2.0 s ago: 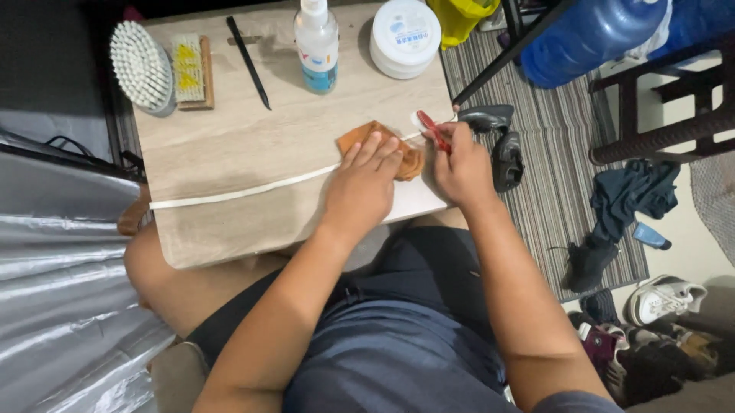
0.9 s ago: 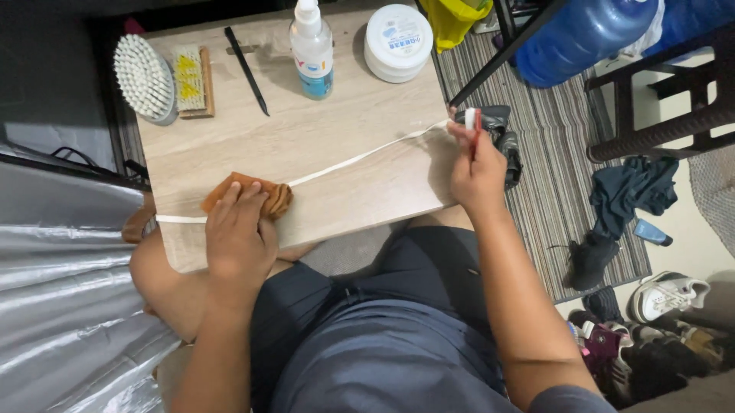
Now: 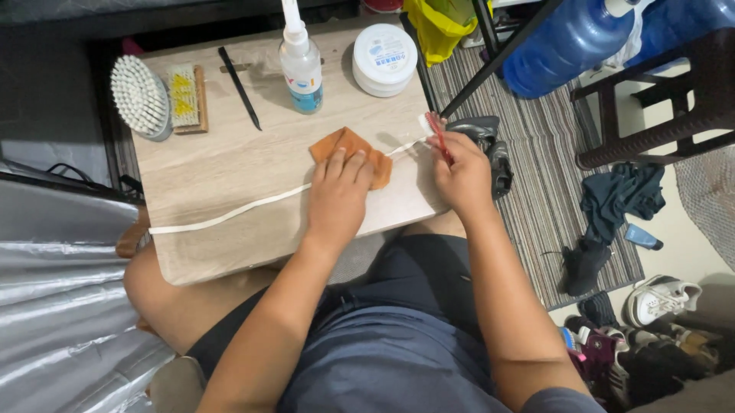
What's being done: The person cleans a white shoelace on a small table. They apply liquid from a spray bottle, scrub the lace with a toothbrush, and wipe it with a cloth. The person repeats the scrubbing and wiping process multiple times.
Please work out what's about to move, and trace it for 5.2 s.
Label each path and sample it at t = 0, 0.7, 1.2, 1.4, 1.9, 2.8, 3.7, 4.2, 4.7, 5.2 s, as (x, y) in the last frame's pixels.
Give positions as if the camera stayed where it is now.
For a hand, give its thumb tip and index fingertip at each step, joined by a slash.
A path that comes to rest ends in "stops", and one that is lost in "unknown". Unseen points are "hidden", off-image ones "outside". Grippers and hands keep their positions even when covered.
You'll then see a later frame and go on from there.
white shoelace: (301, 188) (270, 211) (377, 171) (385, 169) (386, 174) (386, 173) (368, 171) (375, 171) stops
orange cloth: (350, 154) (297, 168) (292, 185) stops
red toothbrush: (440, 138) (421, 147) (430, 143) (429, 155) (475, 136) (496, 143) (500, 132) (499, 137) stops
left hand: (363, 176)/(372, 162) (350, 190)/(347, 177) (372, 178)/(371, 176) (374, 174)/(373, 175) (370, 176)/(375, 177) (372, 179)/(374, 178) (375, 179)/(376, 172) (361, 175)/(371, 157) (366, 187)/(366, 178) (363, 171)/(365, 175)
right hand: (433, 150)/(428, 142) (418, 162)/(422, 153) (431, 156)/(425, 155) (434, 159)/(429, 152) (455, 146)/(453, 150) (473, 156)/(473, 146) (475, 142)/(477, 140) (473, 141)/(476, 141) (471, 140)/(473, 143) (479, 137)/(478, 134)

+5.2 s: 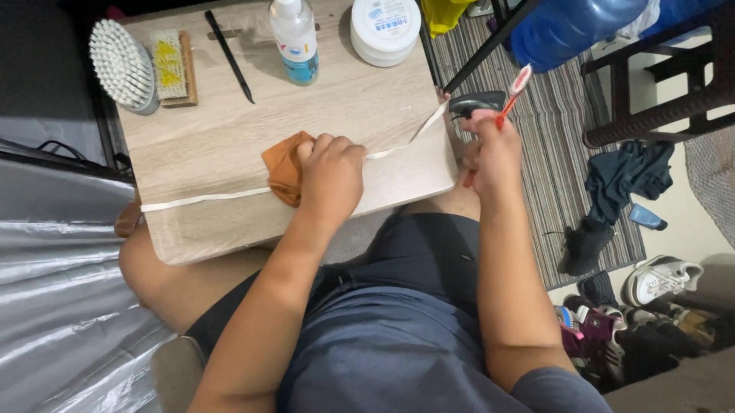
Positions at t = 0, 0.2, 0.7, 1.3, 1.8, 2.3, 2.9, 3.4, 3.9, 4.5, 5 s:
white shoelace: (373, 156) (374, 157) (366, 161) (301, 176) (320, 164) (311, 165) (315, 172) (317, 176) (313, 187) (314, 199) (297, 193)
red toothbrush: (502, 118) (448, 117) (375, 134) (387, 126) (392, 125) (396, 125) (385, 135) (402, 143) (438, 147) (425, 165) (347, 185)
left hand: (362, 153)/(364, 157) (362, 161)/(365, 158) (360, 168)/(355, 150) (276, 155)/(275, 154) (313, 171)/(313, 168) (299, 175)/(302, 173) (302, 178)/(306, 176) (308, 181)/(305, 185) (302, 187)/(303, 189) (309, 214)/(304, 192) (316, 225)/(301, 201)
right hand: (484, 116)/(483, 112) (419, 139)/(418, 129) (376, 167)/(373, 163) (377, 155)/(376, 159) (382, 153)/(379, 156) (379, 153)/(372, 148) (384, 164)/(383, 156) (404, 156)/(409, 148) (440, 147)/(440, 148) (422, 164)/(413, 156) (360, 186)/(357, 181)

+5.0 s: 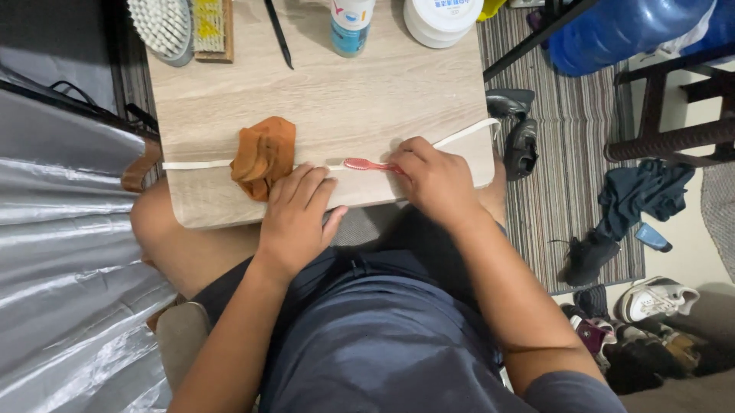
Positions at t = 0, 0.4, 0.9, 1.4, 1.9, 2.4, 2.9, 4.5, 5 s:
red toothbrush: (382, 166) (428, 146) (479, 137) (486, 159) (491, 151) (491, 145) (495, 144) (552, 110) (600, 52)
left hand: (348, 204)/(336, 177) (349, 205)/(337, 177) (349, 204)/(335, 178) (348, 206)/(333, 177) (349, 207)/(332, 167) (355, 207)/(334, 165) (356, 207)/(330, 167) (459, 194)/(472, 151) (460, 203)/(474, 154)
right hand: (395, 169)/(394, 164) (452, 151)/(451, 141) (492, 145)/(489, 133) (501, 147)/(500, 142) (491, 142)/(493, 144) (486, 138)/(492, 141) (482, 144)/(486, 146) (551, 117)/(551, 108) unknown

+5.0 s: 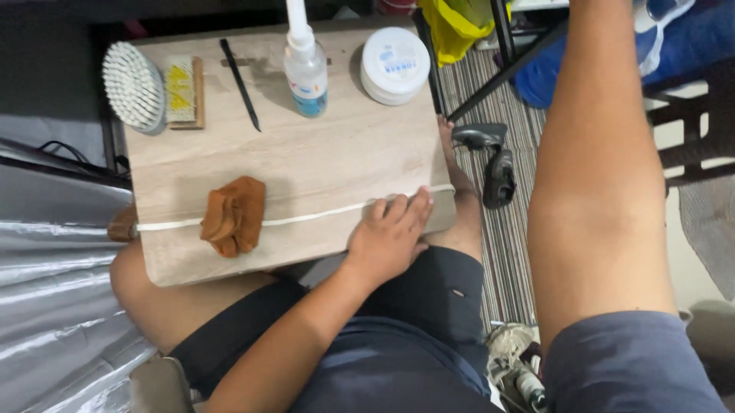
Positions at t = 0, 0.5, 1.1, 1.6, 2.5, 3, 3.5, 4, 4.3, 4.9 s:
white shoelace: (301, 218) (297, 217) (302, 217) (343, 206) (288, 199) (262, 218) (262, 218) (250, 210) (252, 204) (257, 205)
orange cloth: (233, 216) (233, 216) (233, 216) (233, 216) (233, 216) (233, 216) (201, 198) (119, 207) (169, 209) (210, 202)
red toothbrush: (538, 102) (581, 40) (483, 195) (476, 190) (430, 166) (451, 192) (279, 298) (274, 248) (280, 245) (323, 240)
round white jar: hidden hidden (458, 184) (460, 181) (418, 158) (414, 163) stops
left hand: (422, 247)/(430, 201) (424, 244)/(430, 200) (423, 245)/(422, 206) (353, 241)/(330, 196) (304, 234)/(269, 190) (187, 232)/(144, 202) (202, 221)/(170, 186) (128, 232)/(66, 211) (169, 215)/(144, 202) (205, 214)/(206, 202)

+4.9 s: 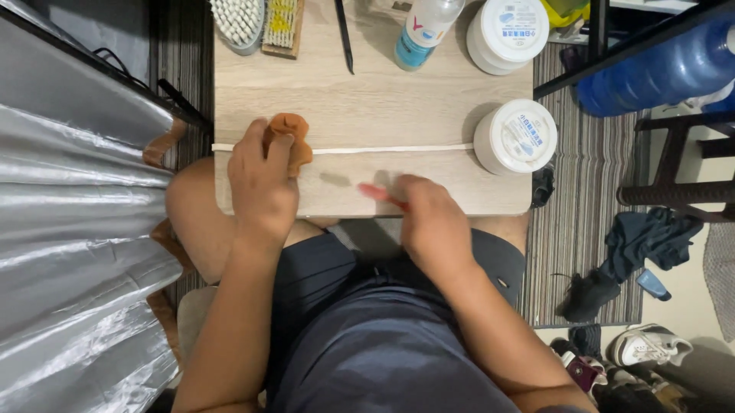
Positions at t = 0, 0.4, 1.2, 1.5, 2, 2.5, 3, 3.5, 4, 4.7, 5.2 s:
red toothbrush: (393, 200) (386, 164) (371, 174) (426, 164) (396, 163) (380, 165) (381, 168) (434, 158) (352, 92) (367, 94) (367, 94)
spray bottle with blue label: (426, 30) (426, 30) (426, 30) (426, 30) (426, 30) (426, 30) (426, 30) (426, 30) (426, 30) (426, 30) (508, 59)
left hand: (288, 150)/(292, 137) (306, 176)/(293, 135) (313, 172)/(288, 137) (313, 169)/(288, 137) stops
right hand: (409, 199)/(401, 179) (401, 214)/(392, 171) (386, 218)/(375, 176) (432, 199)/(427, 175) (404, 204)/(399, 172) (392, 213)/(386, 180) (390, 212)/(384, 179) (441, 193)/(443, 162) (372, 104)/(363, 98) outside (526, 10)/(537, 2)

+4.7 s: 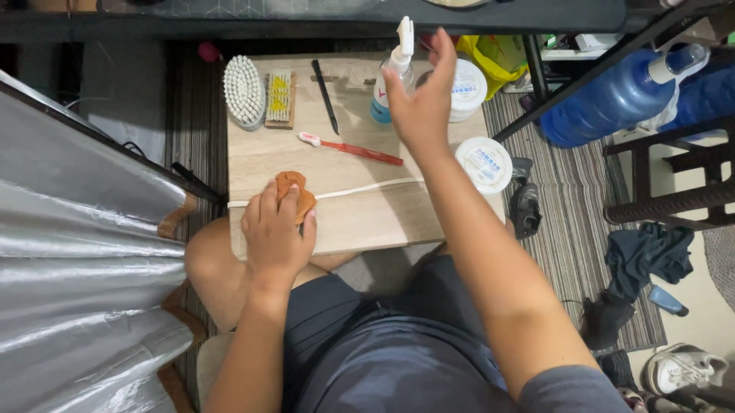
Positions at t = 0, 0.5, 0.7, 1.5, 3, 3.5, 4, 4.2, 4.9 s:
red toothbrush: (351, 149) (351, 149) (351, 149) (351, 149) (351, 149) (351, 149) (342, 149) (357, 146) (402, 197)
spray bottle with blue label: (390, 83) (450, 109) (451, 238) (433, 250) (415, 83) (423, 91) stops
right hand: (387, 72)/(439, 33) (455, 74)/(463, 68) (430, 197)/(426, 203) (415, 208)/(410, 213) (411, 61)/(433, 21) (438, 86)/(466, 56) (359, 160)/(350, 149) (376, 178)/(364, 144) (415, 232)/(407, 206)

